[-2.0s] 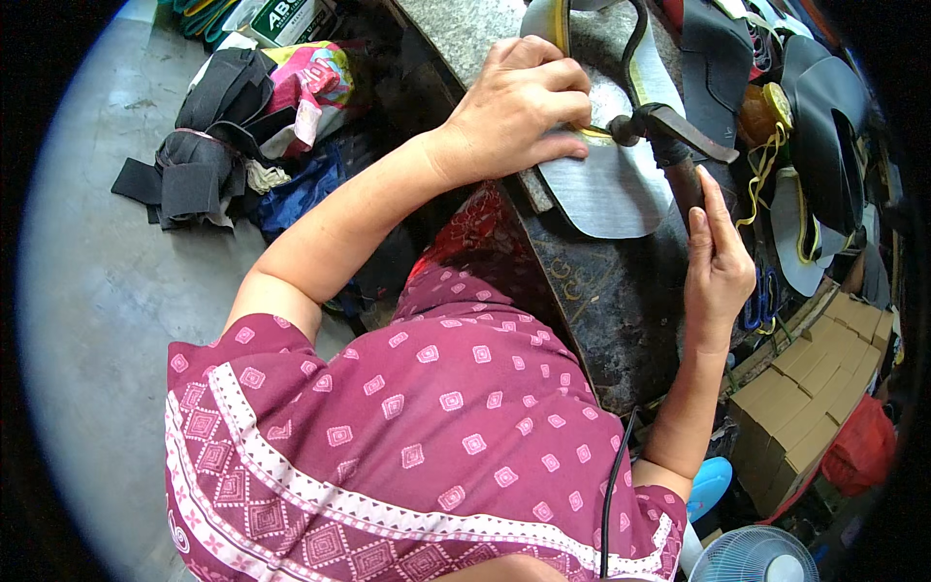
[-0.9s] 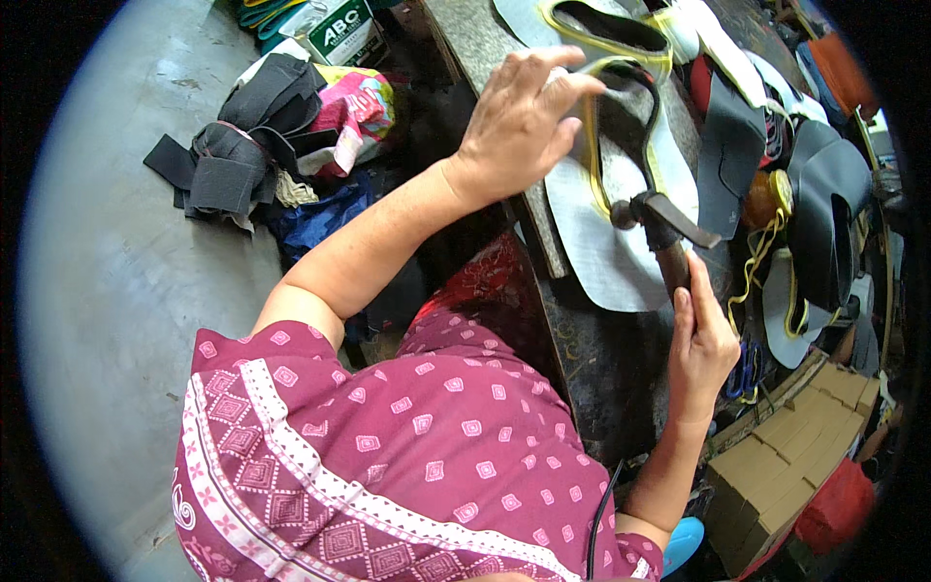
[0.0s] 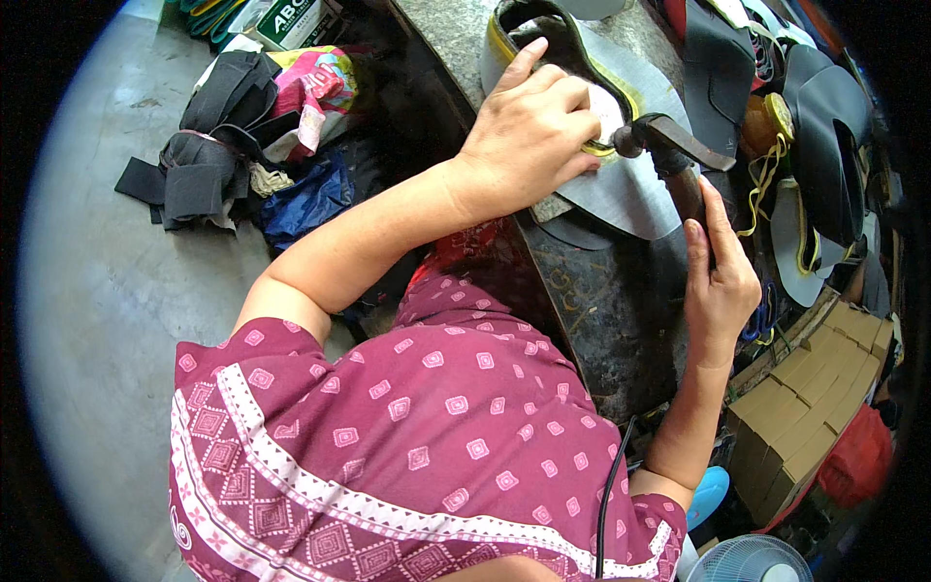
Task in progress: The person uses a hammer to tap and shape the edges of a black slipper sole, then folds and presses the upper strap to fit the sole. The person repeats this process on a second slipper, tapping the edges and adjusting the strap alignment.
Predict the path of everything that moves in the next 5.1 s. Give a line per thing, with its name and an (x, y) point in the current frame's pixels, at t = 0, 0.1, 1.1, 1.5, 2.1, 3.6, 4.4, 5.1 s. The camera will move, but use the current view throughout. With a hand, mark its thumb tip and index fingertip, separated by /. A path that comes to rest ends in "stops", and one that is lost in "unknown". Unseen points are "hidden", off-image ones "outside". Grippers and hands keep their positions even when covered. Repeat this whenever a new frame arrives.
hammer with wooden handle: (675, 172) (675, 175) (656, 180) (722, 170) (649, 182) (671, 182) (653, 185) (668, 155)
black slipper upper with grey lining: (608, 124) (608, 122) (605, 117) (602, 124) (598, 114) (593, 121) (597, 116) (576, 101)
left hand: (592, 158)/(594, 137) (587, 162)/(591, 140) (586, 164)/(595, 130) (580, 169)/(583, 149) (578, 167)/(582, 143) (572, 163)/(569, 152) (557, 152)/(559, 130) (562, 156)/(560, 132)
right hand: (690, 222)/(705, 179) (687, 221)/(702, 180) (667, 233)/(686, 187) (704, 222)/(727, 179) (662, 230)/(676, 181) (677, 225)/(694, 182) (664, 231)/(680, 188) (687, 210)/(702, 164)

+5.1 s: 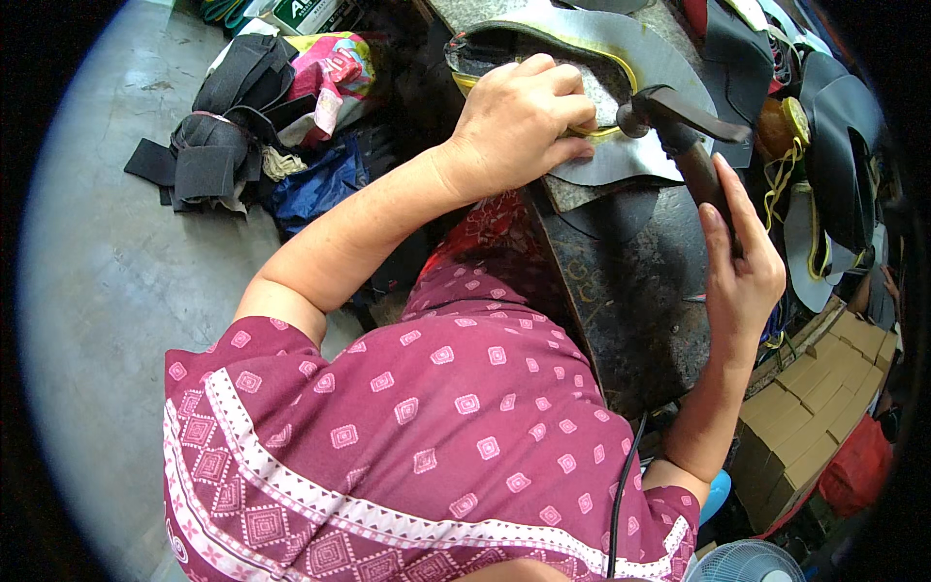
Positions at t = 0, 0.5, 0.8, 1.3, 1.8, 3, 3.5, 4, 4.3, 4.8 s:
hammer with wooden handle: (688, 153) (691, 154) (698, 142) (661, 165) (664, 166) (657, 168) (647, 166) (643, 167) (718, 147) (661, 162)
black slipper upper with grey lining: (599, 95) (602, 92) (601, 94) (590, 94) (592, 94) (588, 94) (582, 97) stops
left hand: (583, 149)/(582, 124) (584, 149)/(585, 136) (584, 152)/(588, 140) (565, 151)/(568, 132) (565, 151)/(559, 134) (553, 150)/(563, 128) (545, 136)/(557, 115) (543, 137)/(550, 119) (541, 140)/(552, 121) (542, 137)/(539, 120)
right hand: (705, 208)/(722, 163) (698, 206)/(708, 161) (708, 191)/(726, 146) (676, 217)/(692, 167) (681, 213)/(692, 168) (677, 218)/(691, 168) (661, 219)/(673, 172) (665, 210)/(679, 162) (703, 207)/(729, 159) (676, 211)/(693, 164)

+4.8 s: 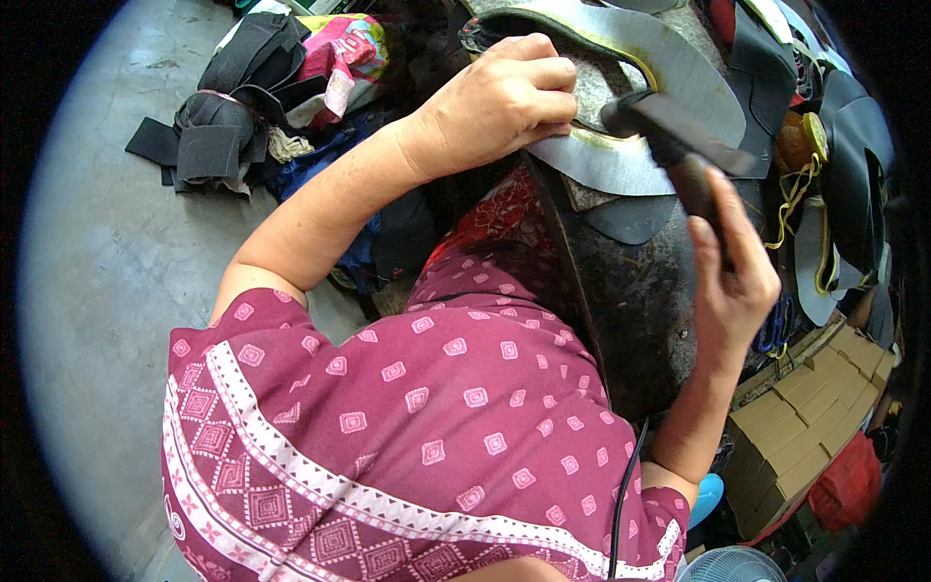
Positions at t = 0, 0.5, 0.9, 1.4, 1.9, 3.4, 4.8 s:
hammer with wooden handle: (682, 166) (710, 154) (733, 165) (775, 180) (725, 155) (678, 144) (650, 147)
black slipper upper with grey lining: (604, 93) (603, 95) (607, 92) (616, 98) (617, 97) (597, 74) (591, 65)
right hand: (693, 216)/(713, 171) (695, 210)/(726, 166) (713, 225)/(747, 182) (755, 232)/(788, 200) (720, 198)/(746, 159) (695, 191)/(713, 147) (665, 193)/(680, 145)

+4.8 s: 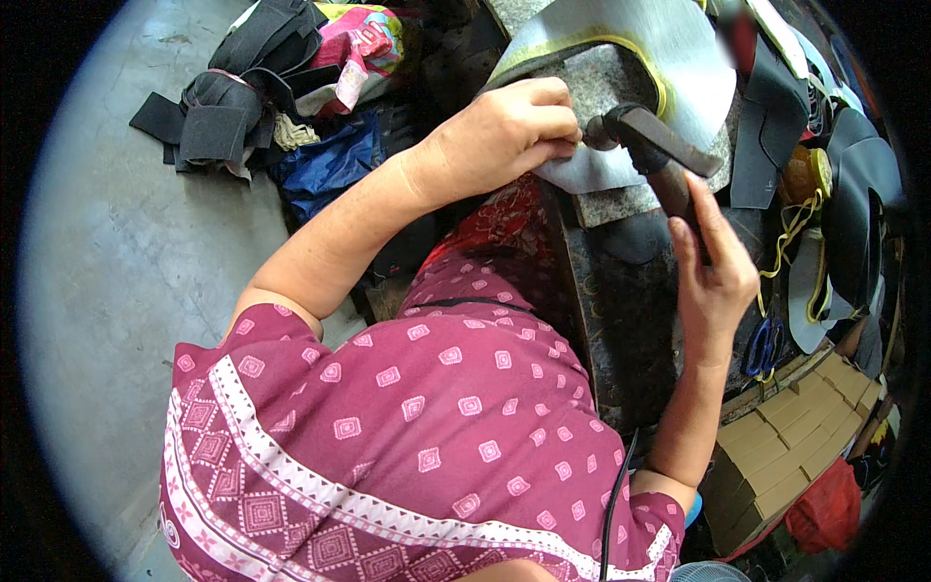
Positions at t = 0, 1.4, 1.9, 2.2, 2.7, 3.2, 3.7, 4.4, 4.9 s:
hammer with wooden handle: (660, 172) (782, 169) (661, 174) (661, 172) (652, 181) (701, 178) (715, 180) (822, 325) (709, 99)
black slipper upper with grey lining: (611, 84) (617, 91) (618, 86) (616, 84) (620, 85) (620, 96) (640, 101) (652, 393) (669, 169)
left hand: (568, 156)/(572, 139) (562, 151)/(565, 146) (570, 156)/(578, 141) (563, 156)/(565, 137) (563, 159)/(562, 144) (567, 157)/(563, 142) (545, 170)/(579, 114) (623, 401)/(625, 330) (651, 124)/(655, 100)
right hand: (671, 218)/(691, 172) (741, 225)/(771, 183) (682, 227)/(711, 176) (675, 225)/(694, 178) (664, 229)/(685, 179) (704, 232)/(725, 191) (721, 227)/(757, 189) (764, 440)/(753, 343) (700, 161)/(728, 128)

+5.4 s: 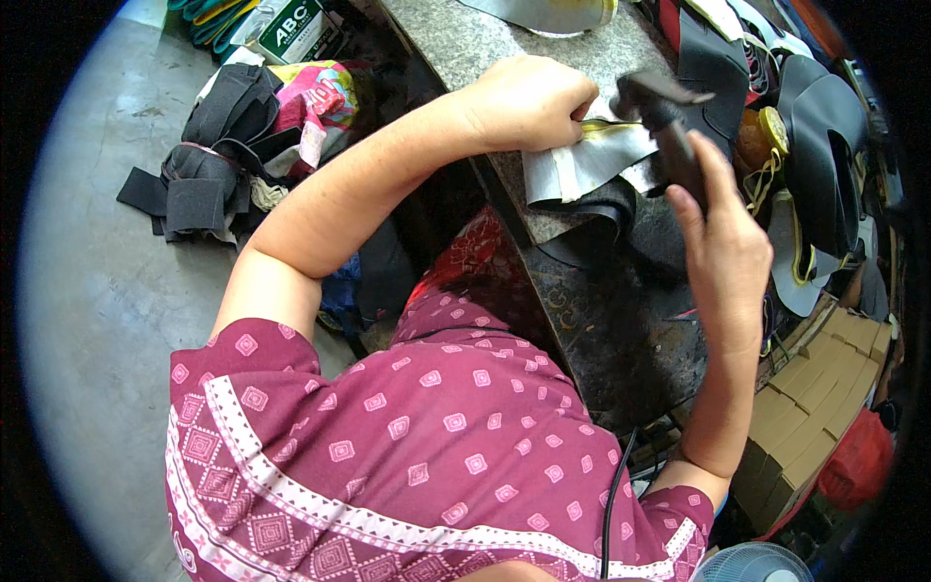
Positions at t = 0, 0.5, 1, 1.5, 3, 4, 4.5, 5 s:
hammer with wooden handle: (669, 134) (669, 163) (657, 164) (658, 163) (660, 163) (681, 150) (760, 251) (717, 330)
black slipper upper with grey lining: (611, 167) (613, 174) (608, 175) (607, 176) (597, 179) (603, 174) (642, 188) (669, 192)
left hand: (574, 130)/(565, 112) (577, 133)/(582, 124) (578, 137)/(582, 128) (560, 135)/(565, 117) (545, 153)/(550, 139) (545, 148)/(532, 136) (552, 103)/(538, 90) (631, 96)/(619, 75)
right hand: (674, 195)/(697, 142) (675, 213)/(695, 162) (670, 201)/(686, 151) (663, 207)/(685, 159) (671, 204)/(690, 149) (676, 195)/(698, 143) (739, 282)/(764, 251) (713, 349)/(737, 332)

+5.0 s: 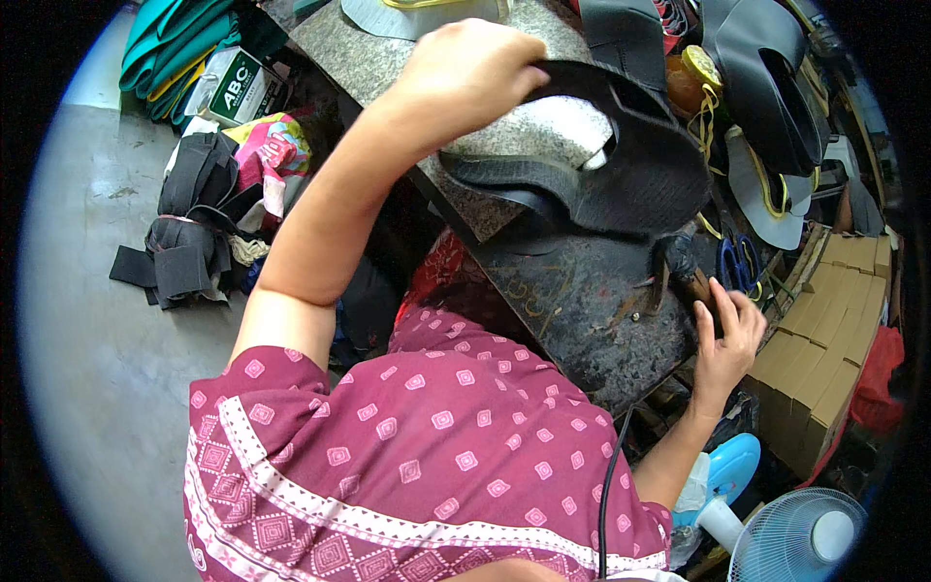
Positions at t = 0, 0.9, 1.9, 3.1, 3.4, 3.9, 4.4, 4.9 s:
hammer with wooden handle: (694, 282) (700, 302) (700, 302) (700, 302) (700, 302) (700, 302) (700, 302) hidden
black slipper upper with grey lining: (604, 157) (585, 90) (612, 119) (568, 110) (574, 114) (528, 68) (593, 50) (562, 79)
left hand: (539, 75)/(526, 59) (450, 83)/(493, 73) (561, 191)/(569, 126) (508, 50)/(539, 59) (504, 39)/(537, 54) (592, 212)/(586, 184) (491, 90)/(502, 71) (534, 118)/(523, 92)
right hand: (696, 303)/(717, 280) (684, 143)/(649, 114) (595, 169)/(597, 123) (645, 176)/(626, 138) (655, 171)/(619, 136) (679, 198)/(733, 92) (613, 111)/(612, 105) (587, 117)/(584, 89)

